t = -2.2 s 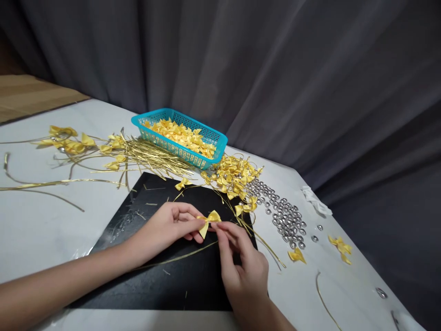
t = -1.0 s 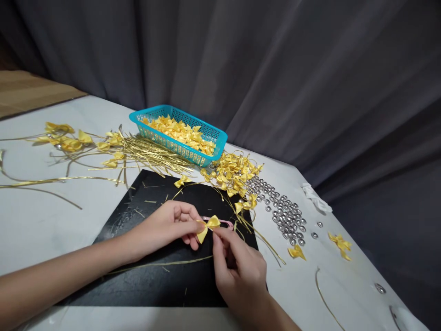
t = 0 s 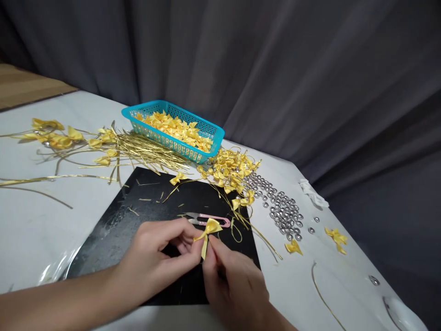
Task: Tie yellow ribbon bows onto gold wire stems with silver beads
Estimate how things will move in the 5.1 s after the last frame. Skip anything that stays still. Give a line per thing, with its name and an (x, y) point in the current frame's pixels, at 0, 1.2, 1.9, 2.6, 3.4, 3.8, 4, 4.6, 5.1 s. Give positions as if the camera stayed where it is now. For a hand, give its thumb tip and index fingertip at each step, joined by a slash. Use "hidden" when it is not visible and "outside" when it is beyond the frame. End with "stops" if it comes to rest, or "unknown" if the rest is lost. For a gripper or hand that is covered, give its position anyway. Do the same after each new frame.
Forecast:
yellow ribbon bow: (207, 231) (208, 237) (210, 240) (209, 242) (207, 229) (204, 220) (204, 220) (205, 220) (206, 225)
gold thread with needle: hidden hidden hidden hidden (190, 266) (176, 267) (173, 264) (173, 264) (179, 267)
left hand: (203, 241)/(203, 252) (205, 253)/(205, 262) (186, 264)/(212, 255) (187, 270)/(212, 267) (201, 231)/(207, 233) (207, 224)/(203, 228) (207, 223)/(205, 228) (207, 222)/(205, 227) (210, 228)/(206, 234)
right hand: (210, 255)/(201, 241) (208, 257)/(203, 242) (208, 249)/(200, 254) (207, 255)/(195, 242) (210, 240)/(202, 236) (214, 231)/(205, 229) (214, 231)/(203, 225) (215, 237)/(205, 237) (203, 229)/(207, 247)

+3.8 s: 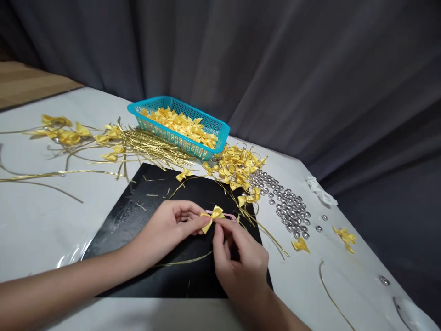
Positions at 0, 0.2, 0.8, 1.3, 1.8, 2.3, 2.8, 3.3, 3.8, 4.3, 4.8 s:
yellow ribbon bow: (212, 216) (212, 216) (213, 216) (214, 221) (213, 218) (219, 222) (213, 230) (213, 233) (215, 240) (210, 243) (200, 265)
gold thread with needle: (185, 262) (182, 259) (182, 259) (187, 261) (184, 262) (183, 261) (197, 258) (201, 256) (231, 232) (247, 222) (243, 234)
left hand: (215, 220)/(210, 224) (215, 219)/(212, 224) (215, 218)/(212, 223) (218, 225)/(213, 230) (216, 218)/(212, 224) (221, 221)/(217, 229) (210, 229)/(213, 237) (209, 234)/(217, 238) (206, 240)/(210, 247) (206, 238)/(203, 248) (206, 237)/(215, 220)
right hand: (222, 227)/(212, 225) (222, 228)/(210, 222) (223, 233)/(213, 233) (211, 225)/(214, 243) (211, 230)/(204, 241) (227, 213)/(218, 222) (215, 220)/(216, 226) (219, 222)/(217, 230) (287, 191)/(287, 196) (326, 182)/(330, 192) (263, 195)/(261, 199)

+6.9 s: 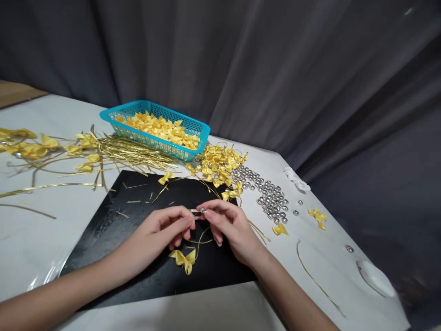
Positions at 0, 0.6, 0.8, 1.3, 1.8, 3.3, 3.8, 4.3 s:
yellow ribbon bow: (185, 260) (185, 260) (185, 260) (185, 260) (185, 260) (196, 247) (193, 233) (180, 239)
gold thread with needle: (202, 237) (202, 237) (202, 236) (200, 238) (198, 237) hidden hidden (254, 231)
silver bell bead: (203, 211) (206, 209) (205, 210) (197, 216) (199, 218) (205, 240) (196, 236) (173, 251)
left hand: (198, 216)/(191, 233) (197, 219)/(190, 237) (197, 220)/(189, 238) (200, 221)/(190, 239) (199, 220)/(195, 235) (196, 238)/(197, 250) (194, 235)/(196, 223) (181, 234)/(191, 235)
right hand: (203, 210)/(197, 210) (208, 207)/(201, 208) (206, 208)/(201, 210) (200, 216)/(189, 209) (201, 218)/(195, 205) unknown

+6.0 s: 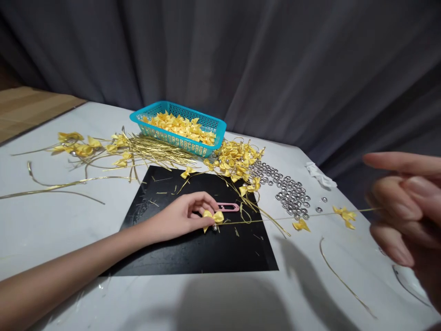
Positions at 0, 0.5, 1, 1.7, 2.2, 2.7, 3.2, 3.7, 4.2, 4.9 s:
gold thread with needle: hidden hidden hidden (222, 244) (269, 223) (258, 227) (218, 226) stops
left hand: (218, 222)/(218, 216) (219, 224)/(217, 222) (219, 219)/(221, 217) (217, 213)/(218, 209) (216, 213)/(216, 212) (218, 213)/(218, 214) (218, 217)/(218, 214) stops

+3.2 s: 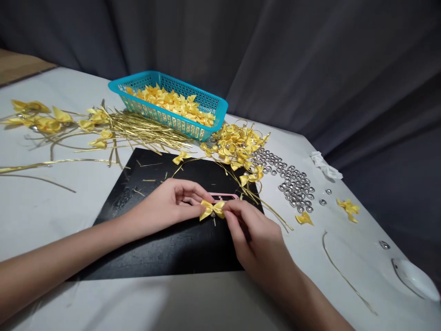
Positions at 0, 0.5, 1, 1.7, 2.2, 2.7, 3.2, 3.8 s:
yellow ribbon bow: (213, 209) (213, 210) (212, 210) (214, 211) (221, 210) (221, 215) (220, 212) (218, 210)
left hand: (214, 211)/(214, 207) (215, 211)/(213, 209) (214, 211)/(213, 209) (214, 212)/(206, 212) (208, 224)/(207, 245) (204, 239)/(218, 239) (202, 239)/(212, 250) (200, 234)/(219, 232)
right hand: (232, 213)/(221, 214) (228, 213)/(219, 215) (228, 213)/(218, 215) (226, 220)/(217, 222) (226, 227)/(223, 222) (223, 230)/(220, 231) (221, 226)/(217, 231) (224, 219)/(216, 217)

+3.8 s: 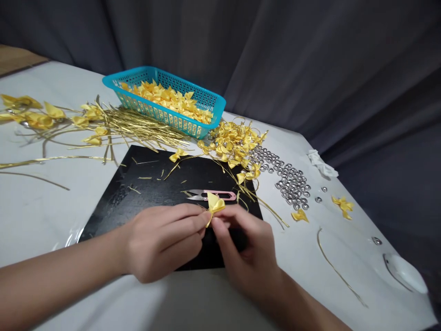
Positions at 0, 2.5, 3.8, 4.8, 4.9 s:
gold thread with needle: hidden hidden (234, 226) (234, 209) (238, 195)
silver bell bead: hidden (211, 208) (209, 198) (206, 211) (207, 214)
left hand: (195, 231)/(215, 229) (200, 207)/(189, 223) (206, 198)/(203, 198) (208, 197)/(201, 191) (209, 199)/(201, 194)

